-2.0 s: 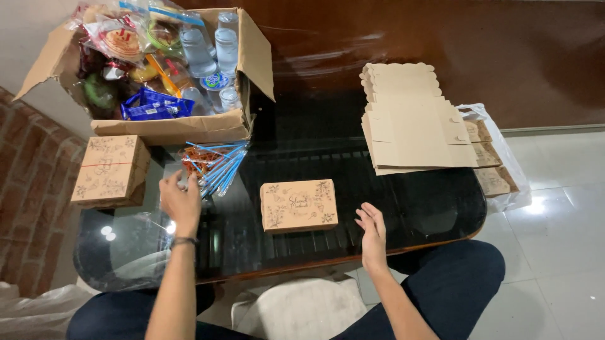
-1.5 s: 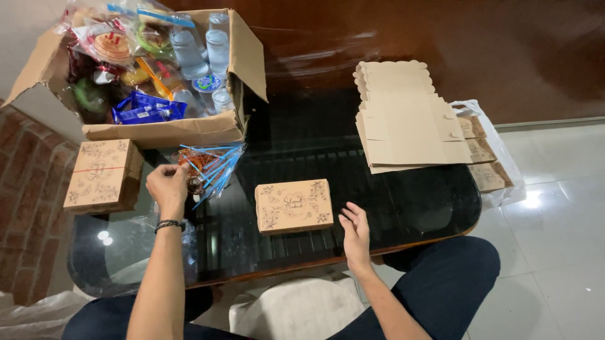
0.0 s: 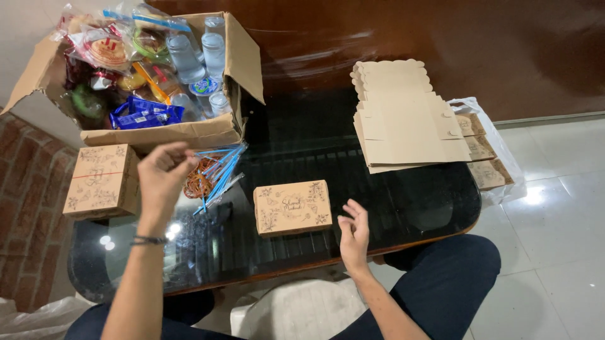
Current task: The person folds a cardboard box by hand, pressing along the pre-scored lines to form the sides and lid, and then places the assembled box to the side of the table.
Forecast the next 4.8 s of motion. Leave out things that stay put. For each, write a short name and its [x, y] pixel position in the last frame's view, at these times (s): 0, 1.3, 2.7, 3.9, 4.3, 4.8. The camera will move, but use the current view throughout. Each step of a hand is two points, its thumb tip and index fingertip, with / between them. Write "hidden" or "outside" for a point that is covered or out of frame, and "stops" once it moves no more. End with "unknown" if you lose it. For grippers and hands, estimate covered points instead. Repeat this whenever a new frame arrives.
thin yellow rubber band: [192, 162] [333, 195] [316, 201] [300, 204] [298, 206] [291, 203]
left hand: [199, 163]/[188, 145] [291, 198]/[300, 182] [323, 185]/[318, 186] [295, 180]/[307, 186] [291, 179]/[298, 184] [282, 169]/[288, 170]
right hand: [343, 218]/[350, 201] [337, 236]/[354, 199] [327, 232]/[328, 209] [308, 226]/[310, 207] [310, 227]/[312, 213] [308, 227]/[310, 206]

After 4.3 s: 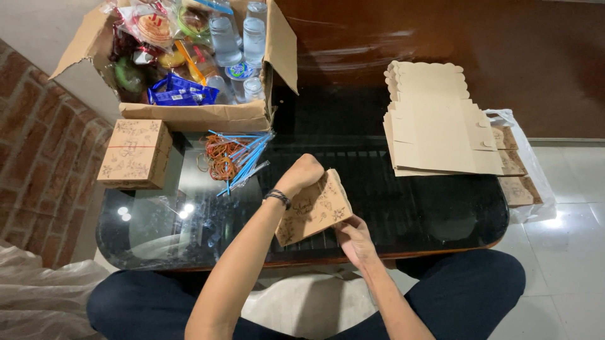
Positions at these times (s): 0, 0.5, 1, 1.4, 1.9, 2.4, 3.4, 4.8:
printed kraft snack box: [313, 209] [311, 202] [329, 200] [339, 197] [335, 198] [334, 202] [329, 205] [321, 220]
thin yellow rubber band: [320, 202] [313, 198] [329, 196] [339, 193] [335, 195] [334, 200] [329, 203] [320, 217]
left hand: [316, 174]/[321, 179] [308, 163]/[313, 165] [301, 230]/[306, 220] [301, 210]/[294, 188] [321, 202]/[314, 177] [321, 204]/[316, 183] [295, 205]/[304, 219] [293, 245]/[282, 240]
right hand: [331, 224]/[333, 210] [329, 224]/[332, 203] [349, 204]/[358, 189] [367, 194]/[369, 175] [342, 209]/[358, 180] [353, 208]/[356, 189] [361, 206]/[352, 204] [348, 220]/[349, 213]

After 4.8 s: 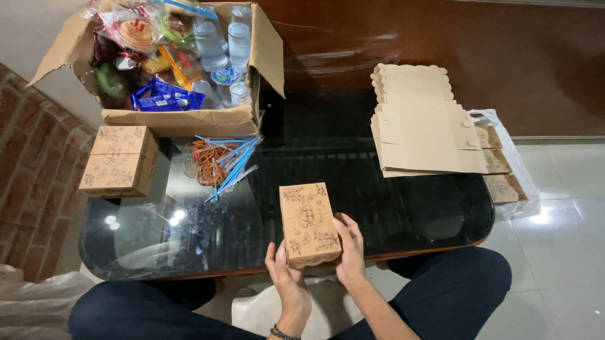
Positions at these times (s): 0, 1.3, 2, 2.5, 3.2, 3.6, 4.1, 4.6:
printed kraft snack box: [309, 224] [165, 206] [92, 141] [92, 139] [94, 141] stops
thin yellow rubber band: [308, 220] [163, 202] [88, 132] [87, 128] [89, 134] stops
left hand: [280, 250]/[270, 245] [157, 235]/[134, 228] [76, 156]/[62, 175] [70, 147]/[63, 158] [66, 170]/[48, 185] [66, 169]/[51, 167] [70, 172]/[66, 166] [178, 215]/[127, 213]
right hand: [335, 223]/[337, 216] [328, 228]/[327, 216] [324, 229]/[325, 215] [322, 229]/[324, 215] [321, 230]/[324, 214] [321, 230]/[324, 215] [320, 230]/[323, 215] [330, 221]/[329, 210]

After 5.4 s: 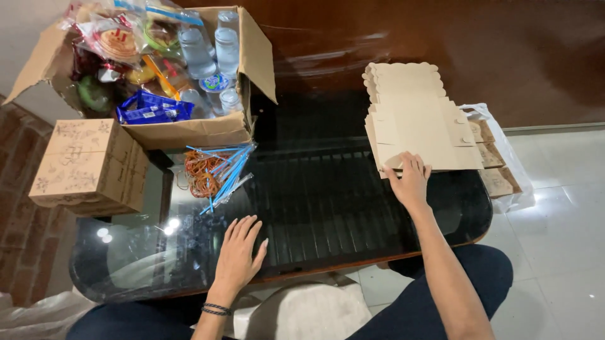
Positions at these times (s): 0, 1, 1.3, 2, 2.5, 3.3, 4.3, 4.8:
scalloped cardboard box blank: [415, 116] [415, 118] [418, 123] [419, 121] [439, 121] [341, 163] [305, 177] [309, 176]
left hand: [265, 241]/[261, 222] [265, 240]/[261, 222] [264, 240]/[260, 222] [264, 241]/[259, 223] [264, 240]/[260, 223] [264, 240]/[261, 223] [272, 236]/[262, 240] [268, 222]/[269, 239]
right hand: [386, 166]/[398, 158] [400, 157]/[397, 158] [396, 156]/[398, 158] [432, 152]/[428, 169] [459, 150]/[450, 163] [324, 215]/[317, 207] [321, 234]/[326, 213] [320, 252]/[311, 248]

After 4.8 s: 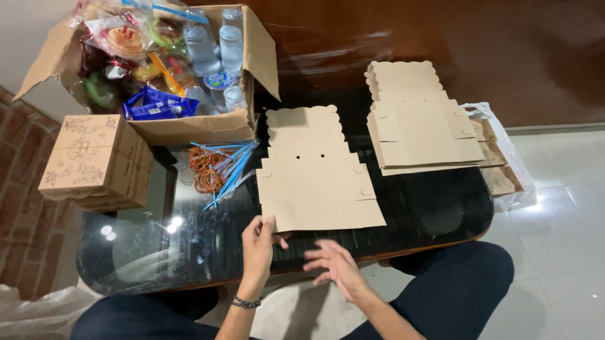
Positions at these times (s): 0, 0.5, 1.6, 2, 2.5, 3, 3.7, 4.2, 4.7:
left hand: [271, 216]/[272, 233] [261, 224]/[265, 225] [286, 237]/[273, 212] [301, 242]/[281, 213] [302, 241]/[286, 213] [303, 240]/[287, 213] [285, 212]/[286, 212] [288, 227]/[285, 210] [291, 250]/[286, 229]
right hand: [322, 247]/[314, 244] [370, 220]/[369, 211] [360, 222]/[363, 205] [329, 233]/[345, 208] [323, 235]/[337, 210] [322, 235]/[335, 211] [341, 208]/[335, 207] [338, 219]/[337, 208] [338, 242]/[340, 219]

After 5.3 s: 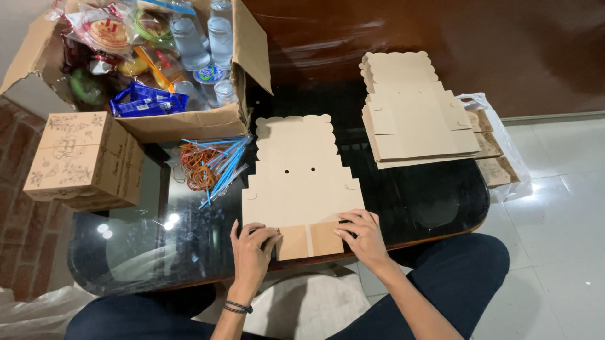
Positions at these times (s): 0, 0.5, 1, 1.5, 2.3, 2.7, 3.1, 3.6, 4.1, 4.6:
scalloped cardboard box blank: [302, 185] [301, 185] [300, 185] [299, 185] [300, 187] [300, 187] [300, 187] [299, 186] [300, 188] [303, 203]
left hand: [278, 237]/[277, 237] [281, 238]/[231, 224] [280, 237]/[251, 220] [280, 238]/[237, 205] [283, 245]/[272, 185] [283, 248]/[273, 188] [281, 243]/[275, 197] [280, 239]/[276, 215] [281, 239]/[279, 226] [281, 243]/[280, 239]
right hand: [336, 231]/[335, 229] [333, 230]/[367, 204] [334, 231]/[352, 211] [330, 232]/[358, 189] [323, 241]/[329, 180] [323, 241]/[328, 183] [324, 238]/[327, 193] [327, 235]/[326, 208] [327, 237]/[328, 222] [329, 234]/[330, 232]

